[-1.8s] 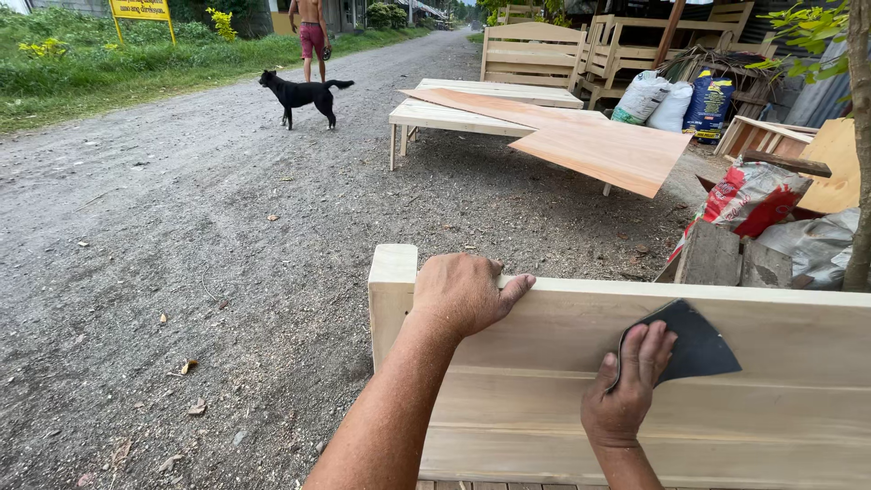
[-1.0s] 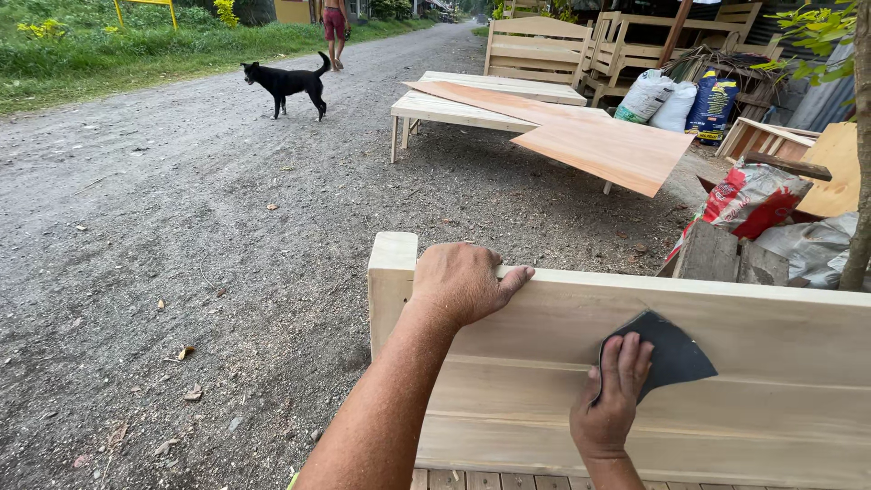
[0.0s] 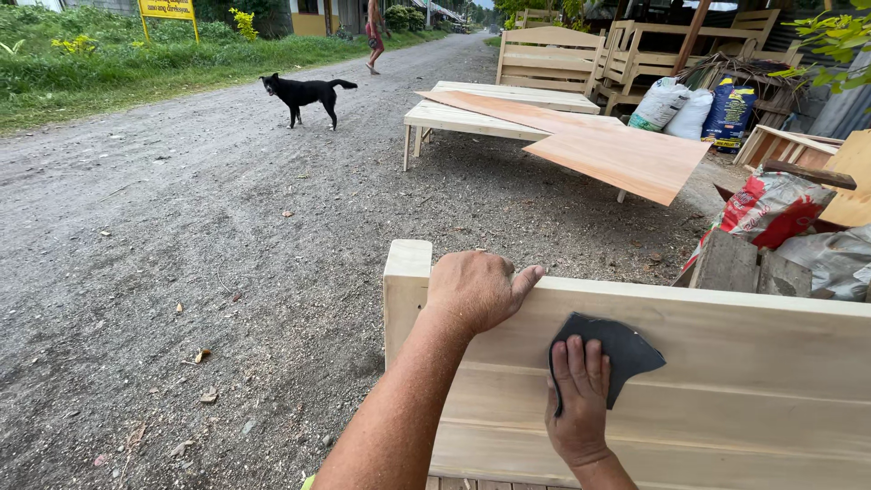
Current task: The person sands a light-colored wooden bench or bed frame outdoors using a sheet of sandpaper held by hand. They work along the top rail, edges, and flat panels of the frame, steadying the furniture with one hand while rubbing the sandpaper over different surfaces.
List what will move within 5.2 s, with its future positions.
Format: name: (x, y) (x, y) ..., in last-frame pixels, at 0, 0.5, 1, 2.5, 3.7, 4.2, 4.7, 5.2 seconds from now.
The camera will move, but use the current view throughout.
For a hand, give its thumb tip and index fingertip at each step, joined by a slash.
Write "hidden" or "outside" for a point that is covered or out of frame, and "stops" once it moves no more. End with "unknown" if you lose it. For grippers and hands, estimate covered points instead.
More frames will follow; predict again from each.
dark gray sandpaper sheet: (606, 355) (583, 356) (699, 319) (573, 293) (686, 310) (760, 301) (743, 314) (797, 309)
left hand: (540, 267)/(501, 292) (526, 263)/(499, 292) (520, 264)/(495, 294) (414, 258)/(419, 233) (519, 263)/(503, 293) (578, 276)/(551, 291) (582, 291)/(543, 287) (577, 290)/(540, 285)
right hand: (551, 371)/(560, 334) (535, 375)/(534, 339) (617, 327)/(639, 293) (502, 304)/(515, 263) (637, 331)/(662, 299) (687, 322)/(718, 289) (675, 334)/(694, 301) (726, 321)/(757, 290)

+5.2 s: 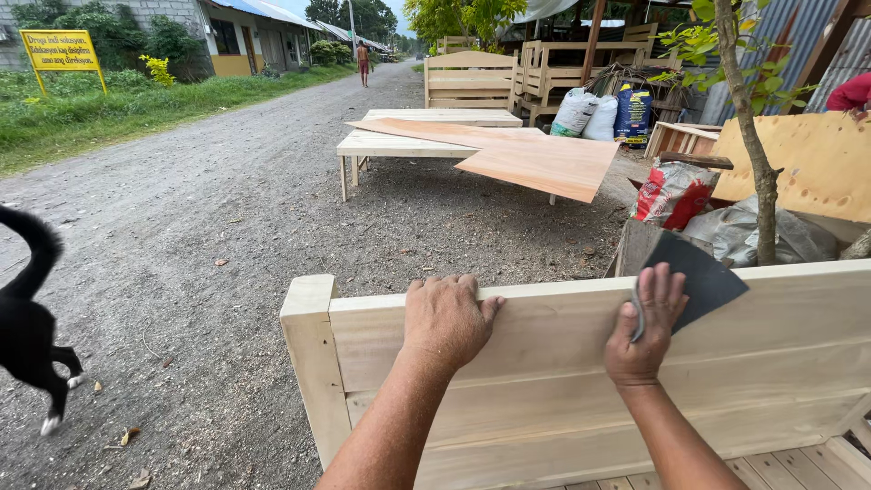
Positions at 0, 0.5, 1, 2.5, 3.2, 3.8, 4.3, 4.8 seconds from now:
dark gray sandpaper sheet: (689, 283) (717, 275) (755, 282) (756, 291) (689, 296) (674, 300) (633, 318) (665, 339)
left hand: (499, 297)/(468, 297) (517, 300)/(487, 297) (516, 300)/(483, 298) (529, 299)/(493, 297) (523, 302)/(489, 297) stops
right hand: (635, 303)/(656, 271) (653, 294)/(671, 262) (690, 283)/(711, 254) (698, 287)/(735, 261) (637, 310)/(669, 284) (620, 324)/(643, 291) (582, 343)/(597, 310) (624, 358)/(648, 330)

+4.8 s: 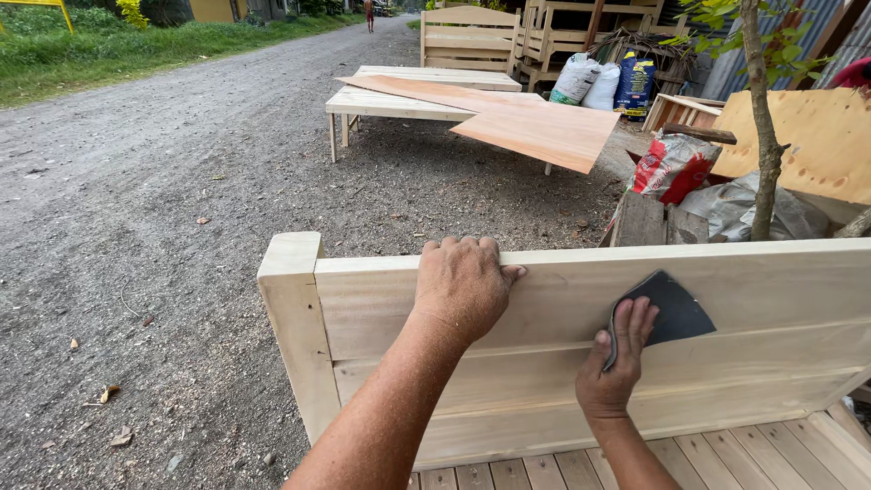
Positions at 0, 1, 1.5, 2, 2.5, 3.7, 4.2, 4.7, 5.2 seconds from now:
dark gray sandpaper sheet: (661, 313) (673, 268) (684, 251) (577, 268) (571, 268) (671, 293) (634, 281) (557, 258) (448, 315)
left hand: (522, 267)/(483, 263) (525, 267)/(486, 261) (525, 268)/(485, 263) (503, 268)/(474, 262) (451, 258)/(424, 261) (455, 256)/(429, 262) (424, 248)/(408, 263) (407, 230)/(399, 260) (387, 230)/(376, 259)
right hand: (619, 331)/(645, 303) (626, 293)/(650, 259) (629, 277)/(653, 244) (532, 302)/(540, 267) (527, 304)/(530, 269) (603, 300)/(633, 269) (552, 303)/(571, 267) (490, 291)/(503, 251) (438, 347)/(412, 319)

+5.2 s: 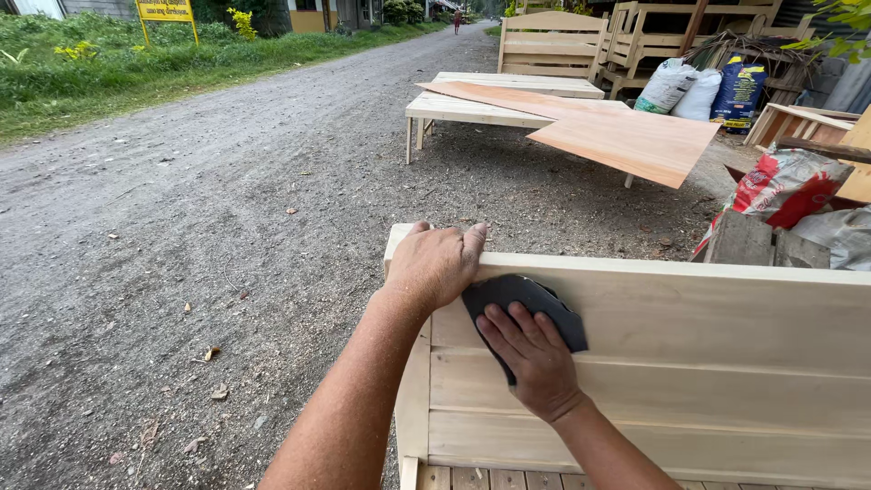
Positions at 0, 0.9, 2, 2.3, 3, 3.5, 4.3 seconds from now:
dark gray sandpaper sheet: (525, 320) (540, 347) (707, 352) (624, 334) (701, 349) (702, 348) (699, 316)
left hand: (478, 230)/(461, 258) (480, 238)/(471, 250) (486, 235)/(471, 261) (546, 263)/(515, 258) (539, 261)/(507, 257) stops
right hand: (513, 350)/(490, 319) (519, 374)/(493, 339) (635, 365)/(650, 332) (588, 364)/(587, 329) (632, 362)/(643, 330) (628, 363)/(645, 331) (628, 339)/(646, 305)

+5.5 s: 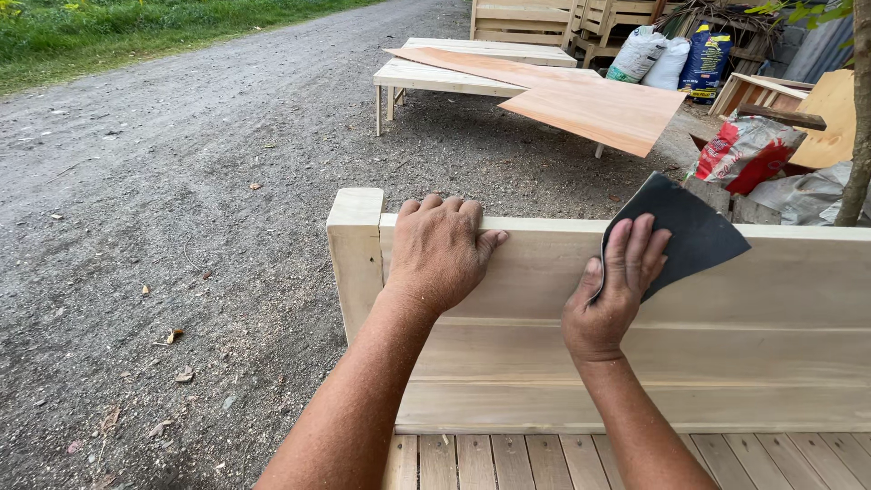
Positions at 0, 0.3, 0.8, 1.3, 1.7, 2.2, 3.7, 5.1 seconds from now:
dark gray sandpaper sheet: (672, 237) (579, 317) (563, 306) (641, 268) (705, 235) (699, 238) (761, 310) (649, 226)
left hand: (504, 231)/(469, 231) (506, 230)/(472, 229) (502, 225)/(474, 230) (502, 224)/(473, 229) (499, 225)/(471, 232) (494, 224)/(467, 232) (493, 222)/(465, 233) (466, 208)/(445, 176)
right hand: (591, 271)/(616, 234) (537, 333)/(534, 295) (519, 328)/(522, 289) (574, 292)/(596, 255) (621, 269)/(652, 231) (615, 270)/(641, 233) (692, 316)/(728, 292) (568, 239)/(597, 199)

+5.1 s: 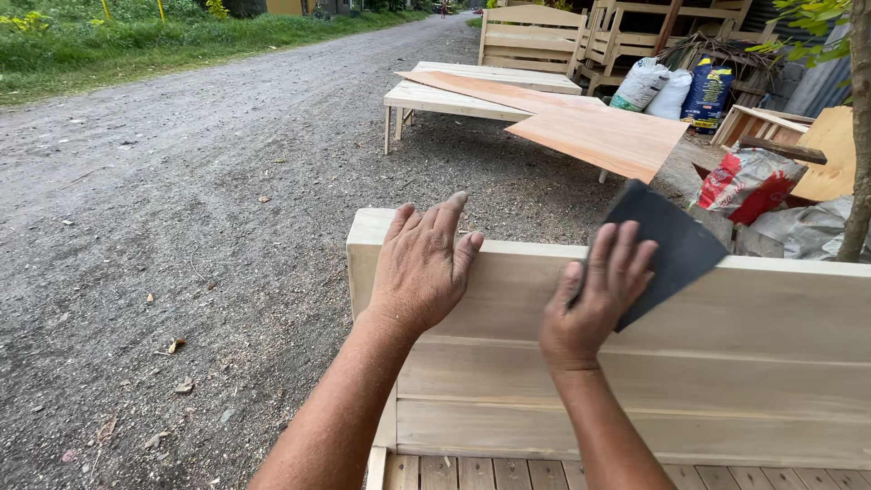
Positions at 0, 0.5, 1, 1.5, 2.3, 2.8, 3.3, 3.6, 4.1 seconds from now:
dark gray sandpaper sheet: (653, 253) (627, 248) (447, 226) (396, 218) (405, 211) (383, 214) (383, 236) (377, 222) (380, 221)
left hand: (476, 230)/(456, 198) (412, 211)/(408, 188) (318, 180)/(362, 174) (272, 189)/(331, 182) (356, 184)/(401, 178) (385, 235)/(397, 174) (411, 250)/(413, 217) (409, 228)/(408, 216) (415, 230)/(414, 220)
right hand: (573, 264)/(603, 226) (551, 255)/(574, 214) (417, 262)/(401, 217) (378, 264)/(350, 222) (464, 203)/(430, 186) (489, 181)/(489, 187) (457, 214)/(480, 246) (456, 214)/(475, 246) (453, 217)/(470, 245)

